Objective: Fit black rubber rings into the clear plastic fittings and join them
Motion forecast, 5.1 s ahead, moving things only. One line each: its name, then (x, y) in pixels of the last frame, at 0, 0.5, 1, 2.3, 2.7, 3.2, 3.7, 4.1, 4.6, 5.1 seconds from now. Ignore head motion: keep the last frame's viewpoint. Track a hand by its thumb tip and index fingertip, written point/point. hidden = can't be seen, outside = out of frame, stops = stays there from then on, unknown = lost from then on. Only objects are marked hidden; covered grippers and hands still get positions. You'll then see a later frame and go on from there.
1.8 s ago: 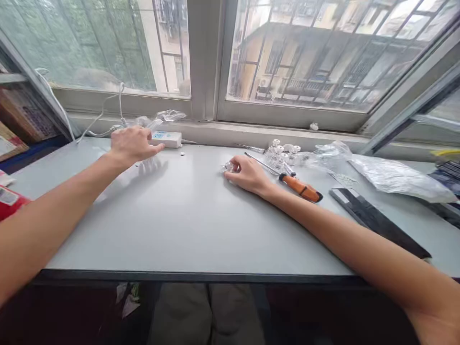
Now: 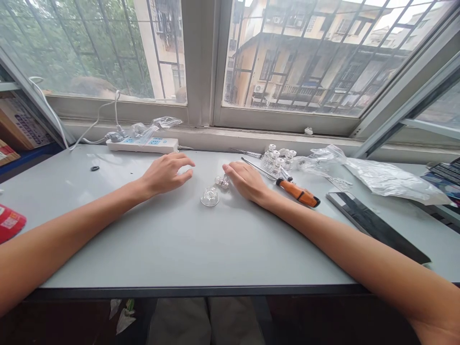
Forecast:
thin dark ring: hidden hidden (178, 163) (207, 175) (211, 181) (215, 184) (214, 187) stops
left hand: (194, 171)/(196, 169) (191, 176)/(189, 174) (177, 166)/(179, 162) (209, 177)/(205, 179) (210, 182)/(207, 186) (213, 190)/(209, 185) (213, 190)/(212, 187) (213, 192)/(215, 193) (215, 194)/(214, 193) (214, 206)/(211, 184)
right hand: (225, 165)/(233, 179) (222, 168)/(230, 180) (224, 167)/(229, 178) (228, 166)/(226, 170) (214, 184)/(214, 192) (216, 185)/(218, 195) (212, 189)/(214, 197) (215, 193)/(209, 204) (214, 188)/(216, 207) (218, 190)/(219, 192)

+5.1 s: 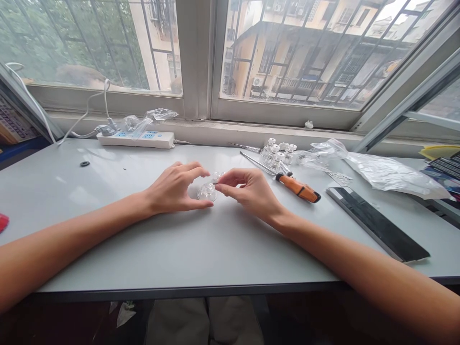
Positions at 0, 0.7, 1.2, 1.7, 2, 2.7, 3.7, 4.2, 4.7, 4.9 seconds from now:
thin dark ring: (214, 184) (211, 192) (209, 192) (211, 194) (211, 194) (209, 188) hidden hidden hidden hidden
black rubber ring: (85, 164) (85, 164) (85, 164) (85, 164) (85, 164) (85, 164) (85, 164) (124, 164) (156, 163) (168, 163)
left hand: (211, 203)/(208, 180) (212, 200)/(210, 192) (211, 201)/(209, 194) (211, 200)/(208, 196) (213, 202)/(209, 195) (207, 193)/(211, 182) unknown
right hand: (215, 186)/(217, 188) (217, 195)/(212, 198) (214, 199)/(213, 197) (215, 198)/(214, 190) (215, 202)/(212, 192) (229, 180)/(229, 171) (225, 184)/(232, 181) (226, 184)/(231, 181) (226, 185)/(231, 181) (229, 187)/(231, 181)

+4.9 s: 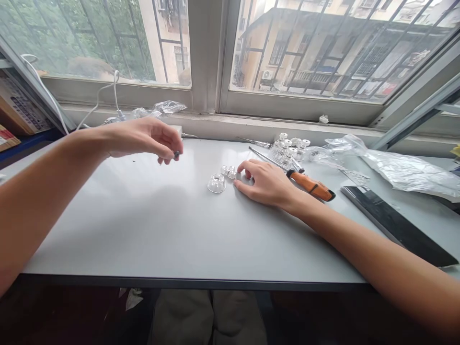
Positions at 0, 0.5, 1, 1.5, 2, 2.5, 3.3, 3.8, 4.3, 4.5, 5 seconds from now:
black rubber ring: (177, 155) (229, 180) (230, 173) (229, 174) (229, 174) (228, 174) (227, 172) (222, 181) stops
left hand: (180, 157)/(178, 157) (228, 182)/(234, 182) (229, 174)/(231, 182) (228, 174)/(226, 183) (230, 175)/(224, 185) (229, 176)/(224, 185) (225, 181)/(213, 176) (225, 193)/(215, 188) stops
right hand: (237, 182)/(239, 176) (243, 180)/(234, 172) (233, 179)/(229, 174) (234, 177)/(228, 175) (232, 174)/(230, 184) (229, 182)/(232, 172) (229, 178)/(227, 178) (226, 184)/(222, 187) (224, 191)/(220, 188) (223, 193)/(224, 190) (224, 189)/(218, 186)

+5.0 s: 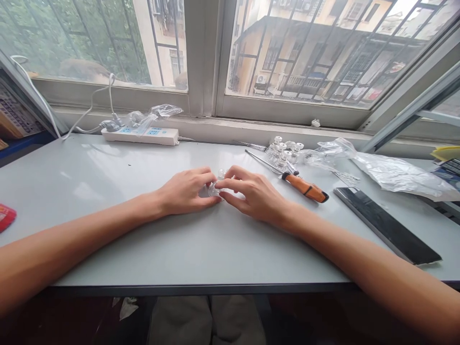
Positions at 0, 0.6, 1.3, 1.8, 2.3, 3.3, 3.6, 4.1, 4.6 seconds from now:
left hand: (220, 197)/(214, 193) (220, 196)/(213, 192) (221, 196)/(214, 192) (220, 195)/(214, 192) (221, 196)/(215, 190) (218, 195)/(219, 184) (219, 196)/(216, 188) (218, 194)/(219, 187) (217, 191)/(216, 183)
right hand: (222, 193)/(216, 190) (222, 193)/(223, 190) (222, 193)/(222, 190) (223, 193)/(218, 190) (221, 195)/(223, 183) (225, 193)/(220, 184) (225, 192)/(218, 187) (225, 193)/(221, 189) (228, 181)/(229, 166)

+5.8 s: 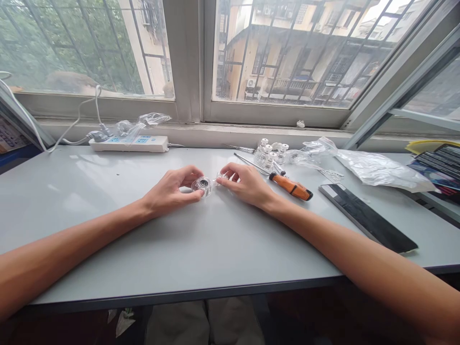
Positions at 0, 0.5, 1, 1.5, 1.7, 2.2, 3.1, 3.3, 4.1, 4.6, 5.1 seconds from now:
small clear plastic knob fitting: (218, 179) (217, 181) (216, 183) (216, 182) (216, 182) (215, 178) (213, 184) (214, 186) (212, 191) (219, 186) (222, 190)
left hand: (203, 192)/(204, 185) (204, 188)/(204, 180) (210, 198)/(212, 182) (208, 196)/(211, 183) (209, 196)/(212, 183) (205, 188)/(204, 174) (210, 195)/(207, 184) (211, 195)/(210, 183) (210, 198)/(207, 184) (209, 190)/(211, 185) (210, 199)/(211, 185)
right hand: (217, 180)/(220, 179) (220, 186)/(217, 179) (220, 187)/(218, 182) (219, 187)/(218, 182) (219, 187)/(218, 182) (217, 183)/(218, 180) (215, 188)/(215, 186) (214, 191)/(206, 181) (207, 181)/(210, 194) (217, 190)/(217, 189) (214, 196)/(224, 197)

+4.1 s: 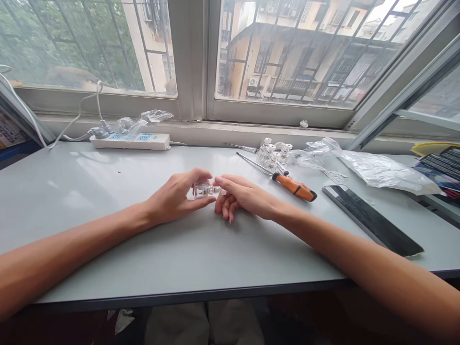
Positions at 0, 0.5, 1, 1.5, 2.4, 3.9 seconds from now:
small clear plastic knob fitting: (216, 191) (223, 185) (226, 189) (223, 185) (221, 187) (217, 188)
left hand: (213, 197)/(210, 183) (213, 189)/(214, 184) (213, 198)/(214, 184) (214, 196)/(213, 182) (210, 180)/(209, 192) (207, 195)/(209, 187)
right hand: (211, 180)/(213, 194) (220, 189)/(220, 188) (218, 195)/(226, 196) (213, 184)/(222, 203) (216, 195)/(215, 184) (212, 178)/(227, 220)

